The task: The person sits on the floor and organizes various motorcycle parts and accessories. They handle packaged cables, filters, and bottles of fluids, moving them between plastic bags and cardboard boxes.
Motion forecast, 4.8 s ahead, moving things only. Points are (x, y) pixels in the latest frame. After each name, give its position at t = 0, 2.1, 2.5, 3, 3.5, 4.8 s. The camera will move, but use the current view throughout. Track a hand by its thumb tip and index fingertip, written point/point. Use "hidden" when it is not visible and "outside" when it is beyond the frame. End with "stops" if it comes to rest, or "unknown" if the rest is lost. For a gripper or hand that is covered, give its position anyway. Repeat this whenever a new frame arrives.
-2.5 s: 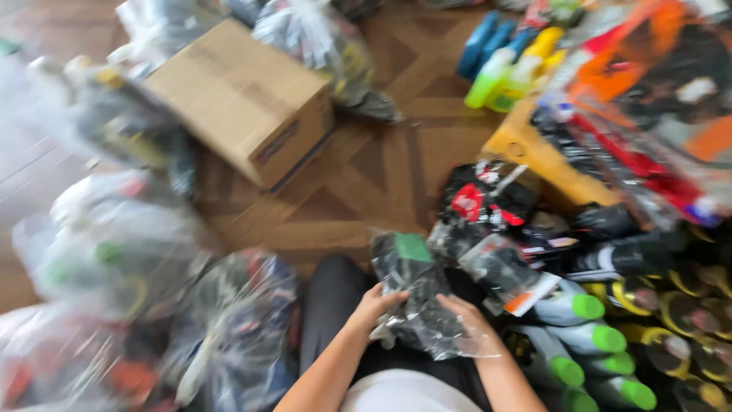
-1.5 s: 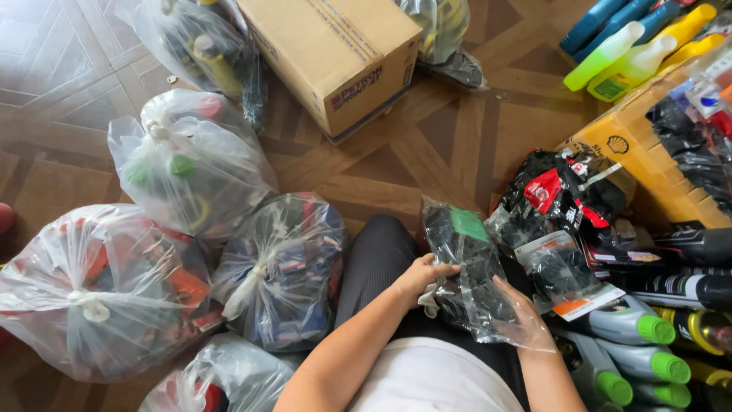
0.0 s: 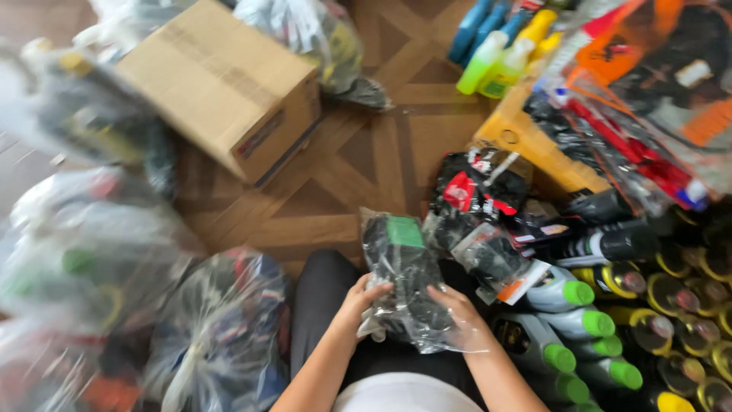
small black part in clear packet with green label: (408, 278) (411, 164) stops
long black air filter in clear wrap: hidden (409, 196) (415, 262) (421, 251) (408, 188) (402, 190)
gray-white cleaning rag: (372, 325) (357, 226) (394, 235) (386, 309) hidden (433, 304)
left hand: (389, 286)/(387, 273) (367, 221)/(363, 205) (389, 257)/(412, 222) (397, 276)/(392, 277) (380, 221)/(378, 203) (438, 331)/(420, 294)

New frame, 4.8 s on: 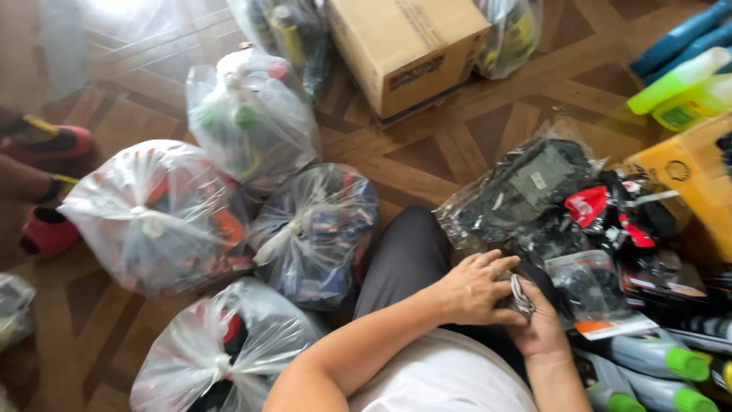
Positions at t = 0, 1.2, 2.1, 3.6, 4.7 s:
gray-white cleaning rag: (520, 298) (646, 404) hidden hidden outside
tied plastic bag of blue and black packages: (315, 235) (337, 206) (333, 237) (429, 285) (490, 311)
left hand: (519, 320)/(515, 280) (351, 220)/(337, 209) (343, 233)/(340, 217) (444, 293)/(451, 291) outside
right hand: (524, 279)/(512, 269) (683, 411)/(682, 393) (374, 209)/(354, 194) (477, 351)/(475, 330) outside

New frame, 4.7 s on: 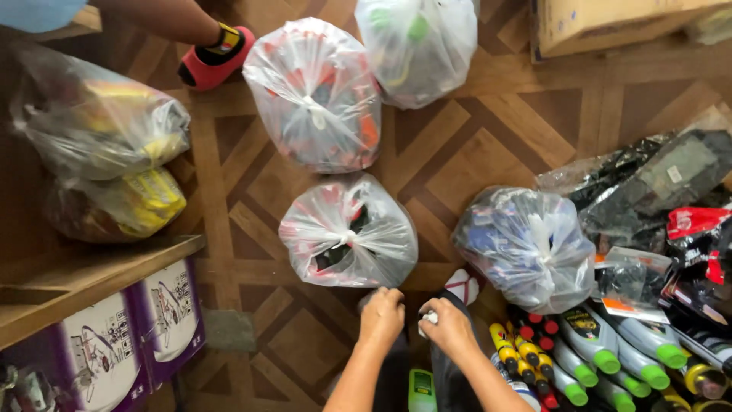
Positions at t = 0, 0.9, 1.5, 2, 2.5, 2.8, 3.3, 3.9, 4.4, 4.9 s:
gray-white cleaning rag: (428, 322) hidden hidden (419, 392) (405, 370) (323, 283) (335, 141) (363, 186) (387, 224) (457, 106)
tied plastic bag of red and black parts: (349, 232) (365, 249) (364, 259) (429, 321) (438, 328) stops
tied plastic bag of orange and gray packages: (313, 97) (313, 97) (313, 97) (313, 97) (313, 97) (313, 97) (365, 59) (561, 101) outside outside
left hand: (400, 300)/(399, 294) (360, 262)/(365, 253) (362, 288)/(382, 283) (439, 362)/(441, 360) (382, 273)/(387, 266) (368, 166)/(375, 156) (343, 126)/(344, 126) (445, 234)/(449, 228) (465, 175)/(481, 169) unknown
right hand: (421, 321)/(424, 310) (371, 275)/(373, 243) (366, 301)/(368, 294) (441, 374)/(442, 368) (396, 372)/(414, 361) (322, 286)/(335, 277) (335, 150)/(366, 117) (458, 235)/(465, 223) (391, 214)/(407, 216) (378, 103)/(381, 98)

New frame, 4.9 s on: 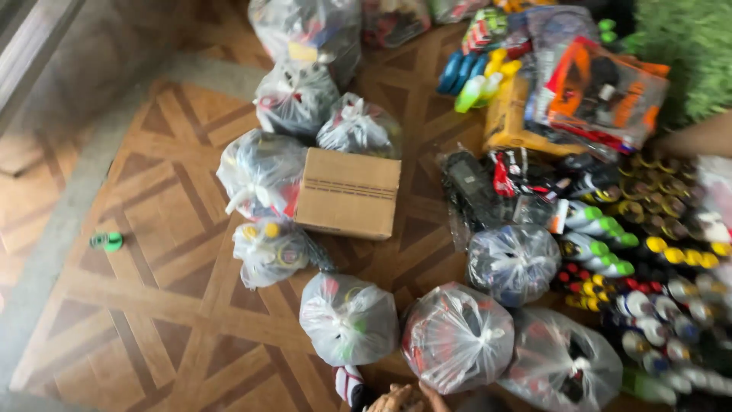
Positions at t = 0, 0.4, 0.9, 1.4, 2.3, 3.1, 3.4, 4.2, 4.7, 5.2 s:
gray-white cleaning rag: (456, 391) (434, 397) (472, 205) (514, 126) outside outside outside (396, 3) (398, 13) (396, 7)
plastic bag of yellow and red bottles: (395, 21) (395, 21) (395, 21) (395, 21) (395, 21) (395, 21) (395, 21) (395, 21) (391, 10) outside
right hand: (418, 407)/(408, 396) (455, 405)/(427, 354) (491, 192)/(464, 182) (520, 133)/(507, 135) outside outside outside outside/(403, 1) (396, 8)/(396, 3) outside

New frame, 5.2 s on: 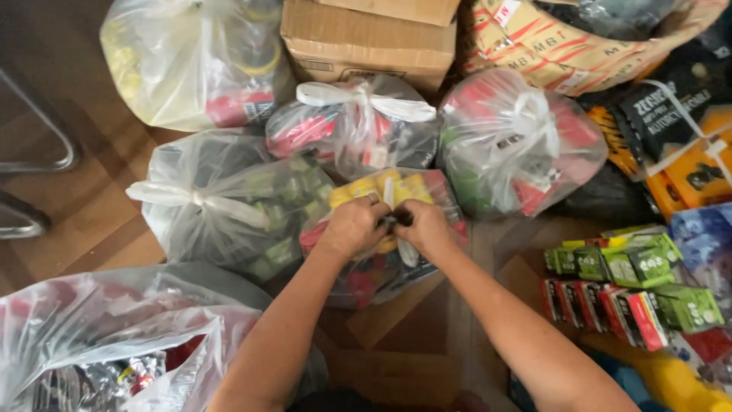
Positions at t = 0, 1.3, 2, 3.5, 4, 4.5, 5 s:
gray-white cleaning rag: (407, 250) hidden (328, 324) (503, 221) (579, 283) (560, 256) (544, 234)
plastic bag of yellow and red bottles: (383, 235) (384, 239) (402, 241) (436, 229) stops
yellow bottle with black cap: hidden hidden hidden (465, 231) (496, 248) (475, 281) (525, 268)
left hand: (388, 229)/(388, 216) (372, 208)/(365, 210) (353, 320)/(351, 306) (501, 220)/(494, 199) (540, 306)/(575, 258) (504, 255)/(494, 262) (564, 249)/(562, 232)
right hand: (395, 228)/(398, 214) (414, 240)/(404, 224) (496, 169)/(504, 165) (501, 225)/(480, 231) (555, 266)/(527, 258) (492, 291)/(506, 251) (523, 280)/(556, 250)

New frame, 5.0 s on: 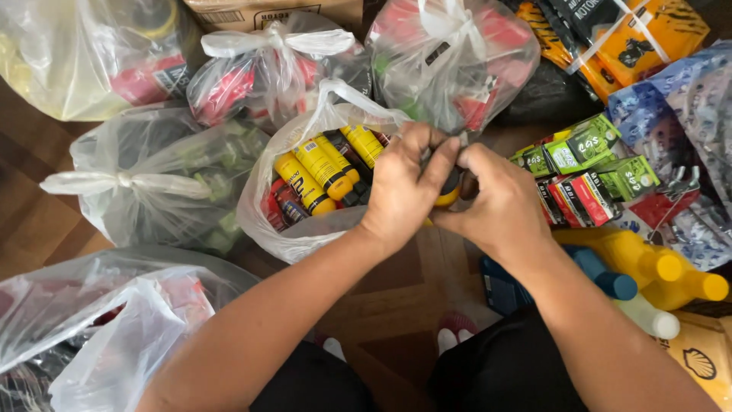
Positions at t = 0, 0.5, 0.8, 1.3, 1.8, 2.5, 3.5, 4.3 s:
gray-white cleaning rag: (440, 149) (440, 193) (371, 208) (378, 170) (387, 124) hidden hidden hidden
yellow bottle with black cap: (446, 190) (515, 139) (475, 189) (482, 192) (482, 192) (482, 192) hidden hidden
yellow bottle with black cap: (323, 167) (323, 167) (328, 164) (336, 161) (421, 167) (453, 197) (483, 192) (437, 209)
left hand: (464, 157)/(457, 140) (446, 154)/(450, 175) (411, 199)/(376, 203) (367, 197)/(364, 197) (425, 103)/(420, 75) (453, 87)/(463, 66) (414, 162)/(408, 157) (374, 210)/(369, 205)
right hand: (439, 204)/(458, 161) (514, 149)/(544, 101) (476, 204)/(479, 172) (479, 209)/(485, 158) (399, 153)/(404, 108) (489, 114)/(449, 99) (482, 129)/(497, 131) (446, 216)/(451, 199)

